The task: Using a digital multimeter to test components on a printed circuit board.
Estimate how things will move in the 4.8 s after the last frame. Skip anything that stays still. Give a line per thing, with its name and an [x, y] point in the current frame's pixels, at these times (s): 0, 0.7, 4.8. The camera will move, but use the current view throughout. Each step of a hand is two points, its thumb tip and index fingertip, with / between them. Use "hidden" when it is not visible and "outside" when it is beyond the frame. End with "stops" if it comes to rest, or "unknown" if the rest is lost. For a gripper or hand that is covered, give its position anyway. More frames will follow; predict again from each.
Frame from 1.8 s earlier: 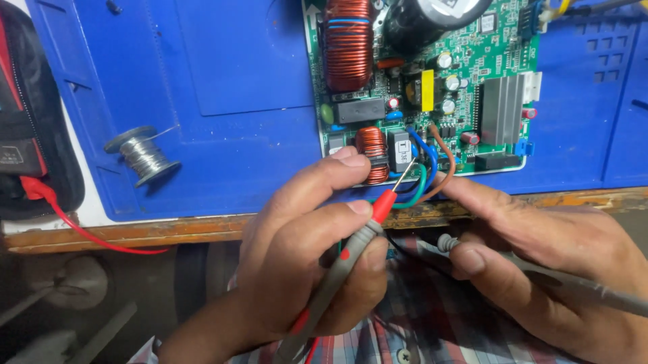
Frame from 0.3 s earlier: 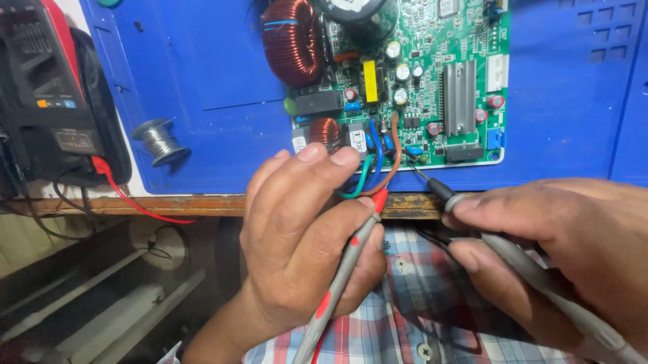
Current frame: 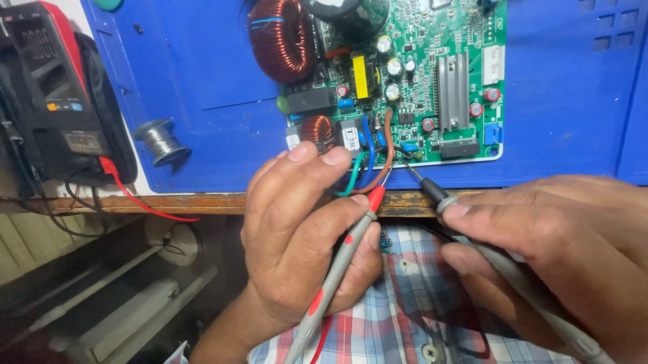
left hand: [370, 231]/[361, 203] [371, 227]/[357, 197] [378, 192]/[385, 150]

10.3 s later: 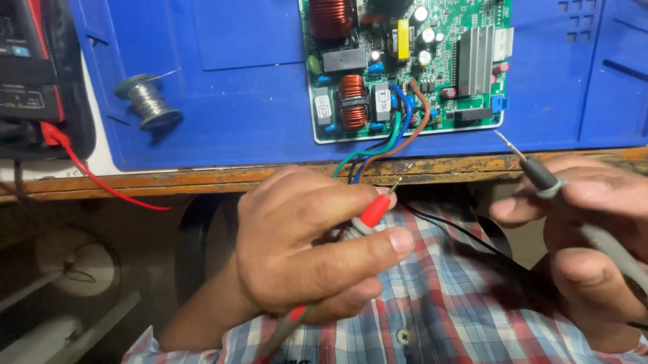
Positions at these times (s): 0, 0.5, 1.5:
red and grey multimeter probe: [337, 255] [377, 208] [394, 256]
black and grey multimeter probe: [587, 227] [556, 205] [531, 207]
left hand: [367, 290]/[407, 242] [419, 197]/[421, 193] [421, 180]/[417, 177]
right hand: [580, 260]/[574, 196] [533, 215]/[522, 170] [472, 188]/[492, 165]

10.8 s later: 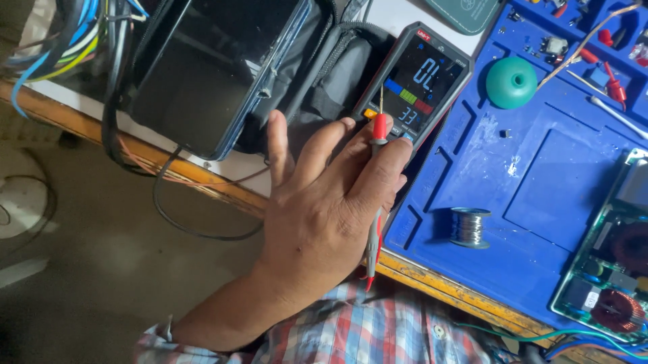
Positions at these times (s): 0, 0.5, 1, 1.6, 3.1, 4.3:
red and grey multimeter probe: [377, 207] [375, 210] [372, 222] outside outside outside
left hand: [404, 169]/[402, 149] [411, 179]/[404, 149] [403, 180]/[401, 154] outside outside outside

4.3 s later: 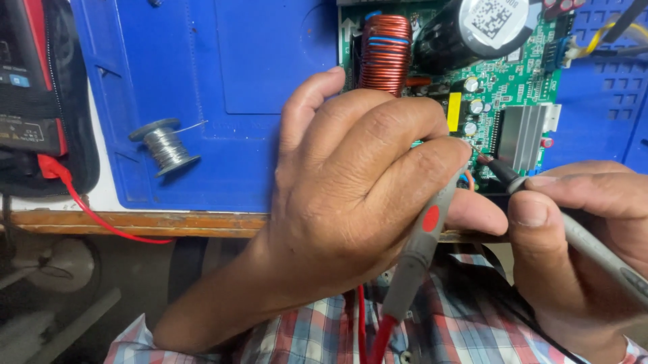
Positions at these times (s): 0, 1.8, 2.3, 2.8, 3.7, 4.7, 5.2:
red and grey multimeter probe: [429, 224] [484, 160] [489, 161] [471, 178] [415, 212] [413, 219] [411, 220]
black and grey multimeter probe: [579, 238] hidden hidden hidden [616, 221] [608, 179] [609, 178]
left hand: [506, 225]/[449, 170] [484, 165]/[478, 146] [486, 165]/[477, 145] [472, 171]/[471, 149] [507, 208]/[478, 144] [492, 196]/[471, 141] [493, 198]/[469, 140]

